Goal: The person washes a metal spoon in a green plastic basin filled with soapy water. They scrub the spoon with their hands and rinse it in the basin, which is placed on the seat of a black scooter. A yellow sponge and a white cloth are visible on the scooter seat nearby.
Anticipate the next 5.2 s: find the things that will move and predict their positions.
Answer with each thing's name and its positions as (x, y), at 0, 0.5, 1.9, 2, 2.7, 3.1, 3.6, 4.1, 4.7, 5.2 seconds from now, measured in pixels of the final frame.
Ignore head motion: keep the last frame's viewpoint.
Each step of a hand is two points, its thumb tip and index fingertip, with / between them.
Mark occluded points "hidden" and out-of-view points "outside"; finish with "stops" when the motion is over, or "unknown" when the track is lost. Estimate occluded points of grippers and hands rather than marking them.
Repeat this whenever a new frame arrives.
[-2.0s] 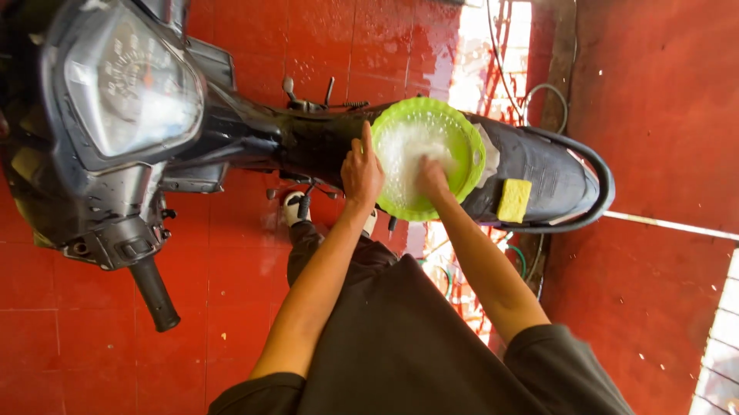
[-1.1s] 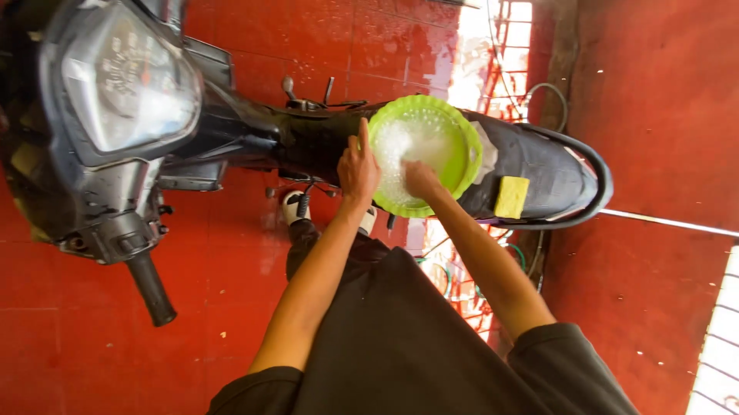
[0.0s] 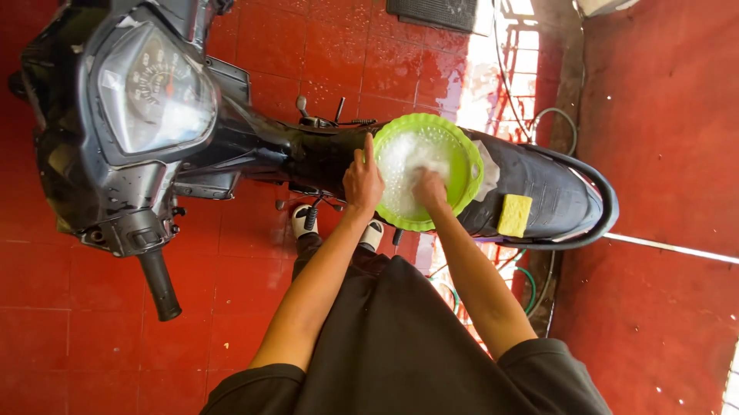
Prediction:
right hand: (412, 190)/(412, 174) (417, 187)/(419, 182) (410, 191)/(415, 181) (421, 186)/(426, 172) (412, 197)/(414, 196) (413, 196)/(413, 194) (421, 191)/(421, 188) (421, 190)/(422, 191) (420, 189)/(422, 185) (417, 191)/(418, 184)

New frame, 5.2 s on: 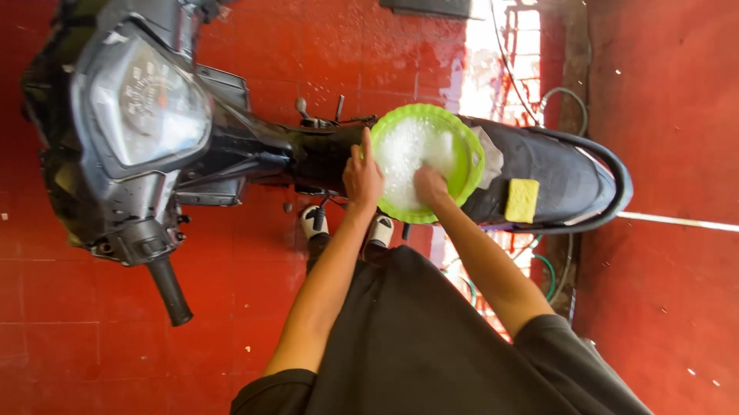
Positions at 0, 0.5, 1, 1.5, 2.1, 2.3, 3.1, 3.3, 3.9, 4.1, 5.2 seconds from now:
left hand: (370, 157)/(364, 124) (369, 159)/(364, 126) (369, 157)/(363, 124) (368, 154)/(362, 121) (370, 154)/(366, 122) (370, 155)/(366, 123) (368, 156)/(364, 125) (370, 156)/(365, 125) (370, 157)/(365, 126) (395, 160)/(403, 136) (434, 184)/(435, 168)
right hand: (420, 180)/(421, 172) (415, 182)/(418, 176) (423, 171)/(425, 163) (413, 170)/(416, 165) (416, 183)/(414, 177) (422, 182)/(421, 176) (414, 184)/(414, 182) (414, 187)/(415, 181) (429, 179)/(423, 171) (446, 173)/(445, 163) (463, 180)/(462, 171)

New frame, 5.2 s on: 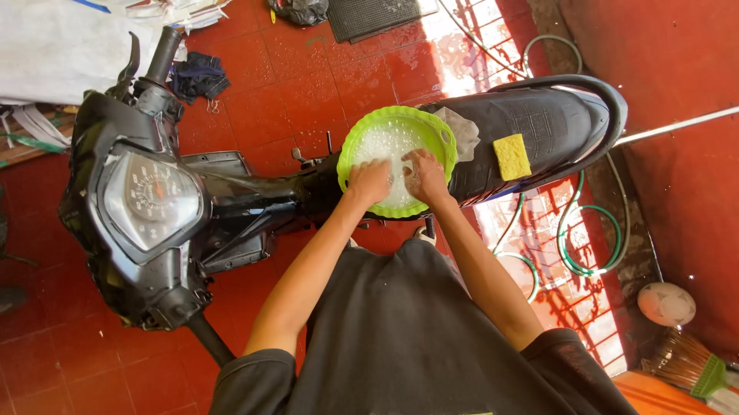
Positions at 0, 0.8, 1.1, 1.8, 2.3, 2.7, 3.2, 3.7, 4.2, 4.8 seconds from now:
yellow sponge: (512, 157) (512, 157) (512, 157) (512, 157) (512, 157) (497, 152) (402, 151) (383, 175) (396, 188) (403, 195)
left hand: (387, 181)/(386, 167) (384, 180)/(382, 172) (380, 178)/(389, 174) (403, 149)/(409, 162) (394, 174)/(395, 169) (411, 190)/(408, 185) (368, 178)/(368, 169) (325, 187)/(328, 174) (319, 178)/(327, 163) (341, 186)/(353, 171)
right hand: (404, 169)/(401, 161) (399, 161)/(394, 155) (382, 162)/(370, 163) (396, 173)/(392, 166) (503, 143)/(507, 140) (493, 161)/(511, 135) (418, 143)/(414, 127) (377, 192)/(381, 186) (378, 180)/(388, 177) (392, 195)/(392, 185)

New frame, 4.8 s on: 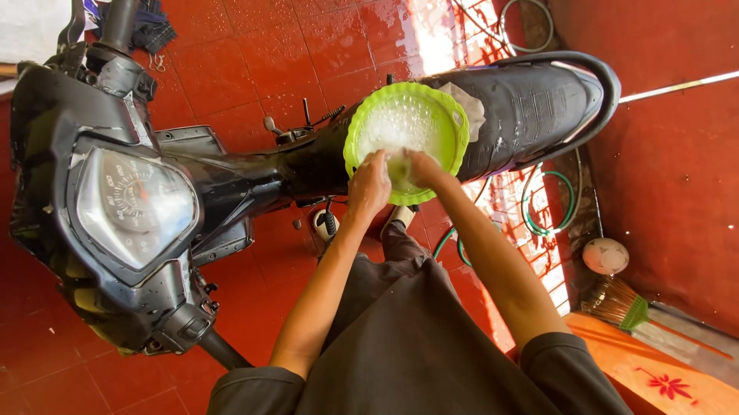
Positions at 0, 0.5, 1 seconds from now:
yellow sponge: (401, 169) (400, 164) (432, 171)
left hand: (379, 173)/(388, 156) (395, 157)/(397, 156) (397, 166)/(397, 163)
right hand: (408, 174)/(405, 163) (403, 171)/(405, 153) (430, 166)/(424, 155)

